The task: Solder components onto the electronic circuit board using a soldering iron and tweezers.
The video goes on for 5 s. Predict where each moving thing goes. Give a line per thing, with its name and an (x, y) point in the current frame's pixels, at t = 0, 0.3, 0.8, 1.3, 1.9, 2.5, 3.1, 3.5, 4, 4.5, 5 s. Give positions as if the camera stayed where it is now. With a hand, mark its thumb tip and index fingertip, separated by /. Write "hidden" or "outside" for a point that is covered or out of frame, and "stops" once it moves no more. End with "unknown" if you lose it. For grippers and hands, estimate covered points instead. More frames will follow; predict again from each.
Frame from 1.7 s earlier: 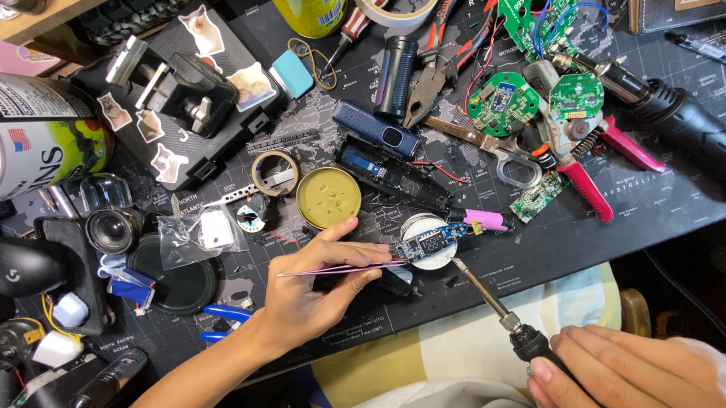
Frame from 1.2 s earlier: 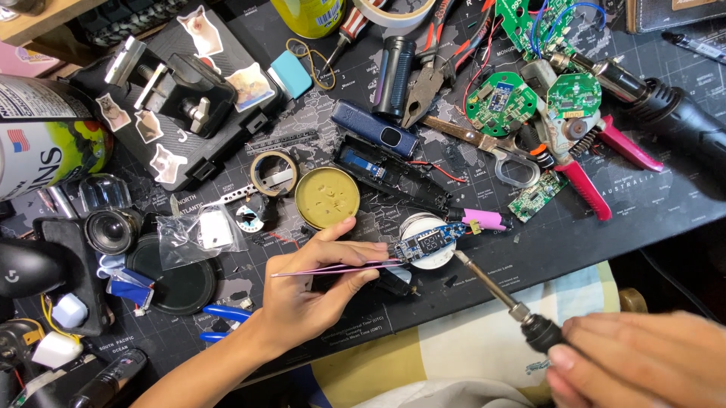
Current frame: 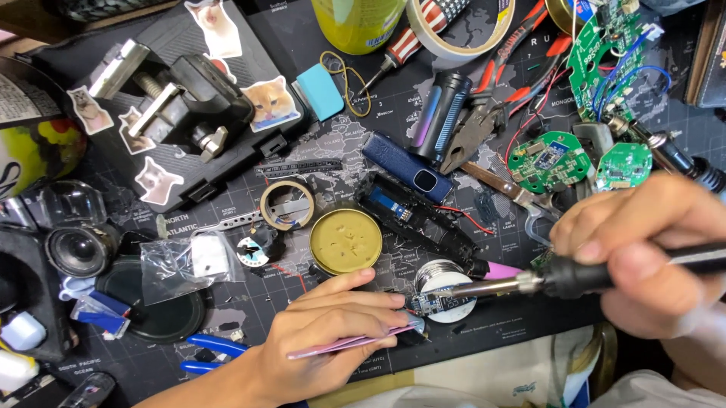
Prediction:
black soldering iron: (561, 279) (565, 287) (504, 300) (484, 297) (470, 304) (509, 316) (553, 338) (504, 301) (487, 312) (471, 309) (464, 306)
pink tweezers: (349, 342) (348, 339) (349, 338) (344, 331) (343, 329) (342, 326) (348, 310) stops
left hand: (393, 339)/(387, 331) (390, 334)/(386, 329) (386, 330)/(383, 329) (388, 324)/(382, 322) (384, 325)/(379, 323) (386, 322)/(378, 320) (390, 309)/(379, 305) stops
right hand: (625, 255)/(601, 251) (603, 233)/(604, 257) (488, 269)/(511, 290) (427, 273)/(471, 296) (412, 277)/(463, 301) (520, 302)/(549, 319) (632, 367)/(606, 339) (490, 290)/(512, 292) (442, 303)/(477, 302) (419, 295)/(465, 302) (412, 289)/(458, 300)

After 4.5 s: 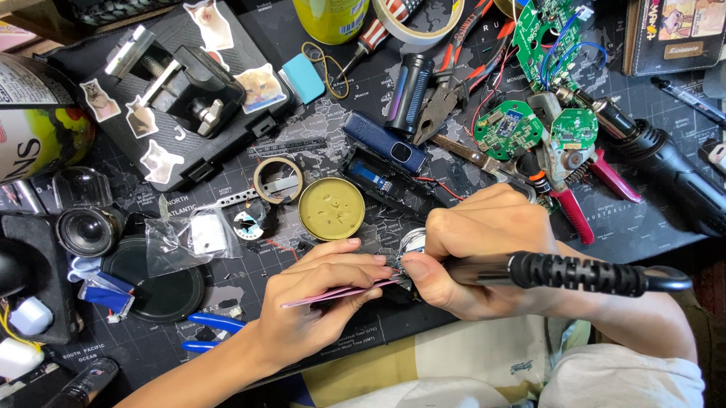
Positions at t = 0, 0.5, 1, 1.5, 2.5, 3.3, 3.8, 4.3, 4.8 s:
black soldering iron: (456, 270) (449, 268) (450, 266) (448, 266) (443, 266) (412, 213) (398, 215) (409, 216) (449, 222)
pink tweezers: (339, 292) (340, 292) (340, 292) (340, 292) (340, 291) (342, 289) (342, 289) (339, 290) (326, 282)
left hand: (381, 291)/(370, 288) (380, 290)/(371, 288) (382, 290)/(371, 287) (381, 289)/(373, 285) (380, 287)/(373, 282) (381, 285)/(371, 283) (381, 284)/(371, 283) (378, 286)/(369, 282) (368, 282)/(356, 270)
right hand: (408, 259)/(450, 267) (401, 255)/(444, 265) (401, 254)/(443, 265) (401, 254)/(441, 263) (397, 252)/(436, 261) (368, 207)/(426, 218) (357, 216)/(411, 223) (365, 211)/(421, 223) (428, 170)/(477, 201)

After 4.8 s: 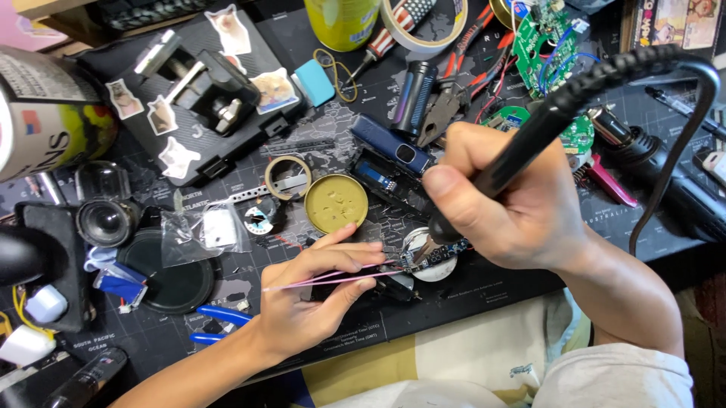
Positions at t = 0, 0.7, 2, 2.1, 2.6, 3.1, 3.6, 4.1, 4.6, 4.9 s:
black soldering iron: (451, 221) (456, 217) (541, 196) (539, 197) (546, 202) (531, 200) (517, 183) (517, 180) (529, 182) (561, 240)
pink tweezers: (331, 280) (331, 263) (333, 302) (340, 318) (344, 335) (335, 308) (325, 292) (327, 293) (318, 305) (347, 340)
narrow black plastic frame: (394, 288) (394, 288) (394, 288) (394, 288) (405, 290) (392, 291) (383, 285) (382, 284) (387, 283) (380, 261)
round gold flux tin: (336, 204) (336, 204) (350, 222) (355, 232) (351, 212) stops
left hand: (372, 281)/(360, 269) (371, 267)/(356, 259) (358, 273)/(366, 271) (364, 283)/(371, 281) (360, 309)/(371, 297) (357, 292)/(365, 280) (345, 285)/(349, 273) (347, 279)/(348, 281) (350, 287)/(354, 284) (373, 315)/(392, 311)
right hand: (432, 171)/(479, 201) (447, 164)/(492, 194) (612, 123)/(602, 154) (611, 125)/(605, 158) (626, 134)/(608, 161) (659, 197)/(574, 190) (626, 182)/(553, 175) (625, 177)/(551, 169) (659, 210)/(575, 177) (641, 305)/(599, 251)

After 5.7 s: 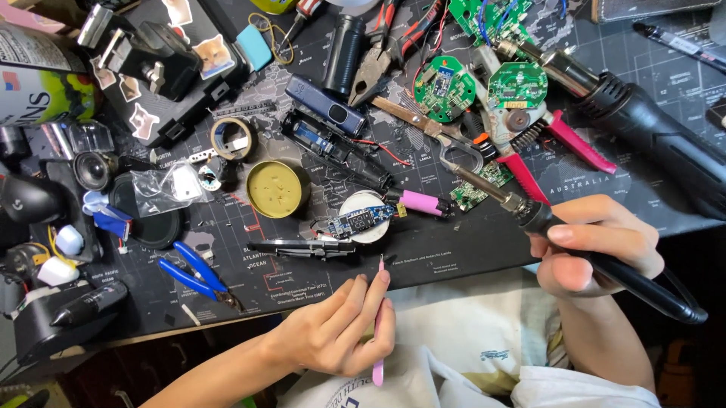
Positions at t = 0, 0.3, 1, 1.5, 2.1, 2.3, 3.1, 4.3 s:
pink tweezers: (379, 323) (366, 331) (329, 301) (318, 294) (321, 297) (321, 298) (318, 298) (387, 284)
left hand: (385, 312)/(380, 313) (376, 305)/(371, 311) (359, 276)/(348, 278) (349, 275)/(336, 278) (352, 279)/(337, 279) (351, 279)/(338, 280) (348, 282)/(333, 282) (412, 265)/(414, 266)
right hand: (578, 277)/(564, 232) (582, 274)/(569, 227) (592, 272)/(589, 218) (588, 267)/(577, 215) (589, 271)/(575, 218) (589, 270)/(575, 218) (591, 273)/(576, 218) (578, 262)/(557, 219)

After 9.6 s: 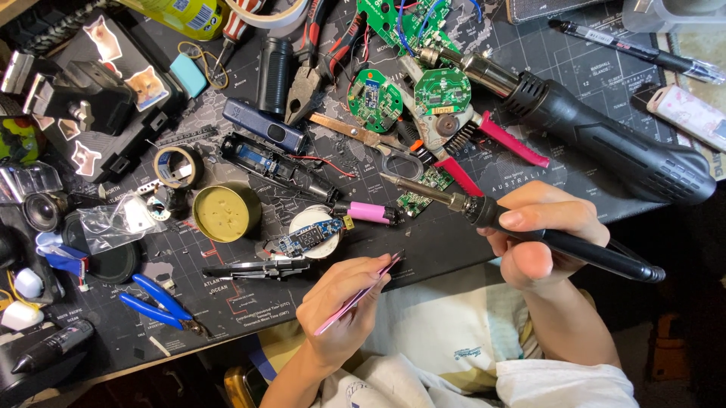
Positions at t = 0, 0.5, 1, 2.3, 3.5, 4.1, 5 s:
black soldering iron: (483, 212) (485, 212) (502, 184) hidden (404, 174) (383, 171) (421, 197)
pink tweezers: (356, 298) (355, 297) (246, 334) (327, 230) (267, 219) (276, 226) (279, 235)
small blue circuit board: (310, 237) (310, 237) (310, 237) (310, 237) (328, 218) (330, 206) (342, 167)
narrow black plastic frame: (256, 270) (256, 270) (256, 270) hidden (318, 262) (331, 256) (345, 244)
white solder spool: (314, 232) (314, 232) (314, 232) (314, 232) (343, 191) (335, 186) (343, 178)
pink cylindrical battery: (368, 212) (368, 212) (368, 212) (368, 212) (423, 185) (422, 179) (434, 170)
left hand: (383, 276)/(379, 279) (383, 276)/(377, 278) (235, 347)/(297, 307) (345, 254)/(343, 245) (314, 224)/(294, 220) (324, 225)/(303, 225) (337, 230)/(311, 232)
right hand: (538, 263)/(515, 221) (538, 262)/(515, 219) (549, 235)/(534, 186) (538, 201)/(532, 219) (383, 217)/(380, 200) (357, 245)/(363, 198) (386, 250)/(400, 230)

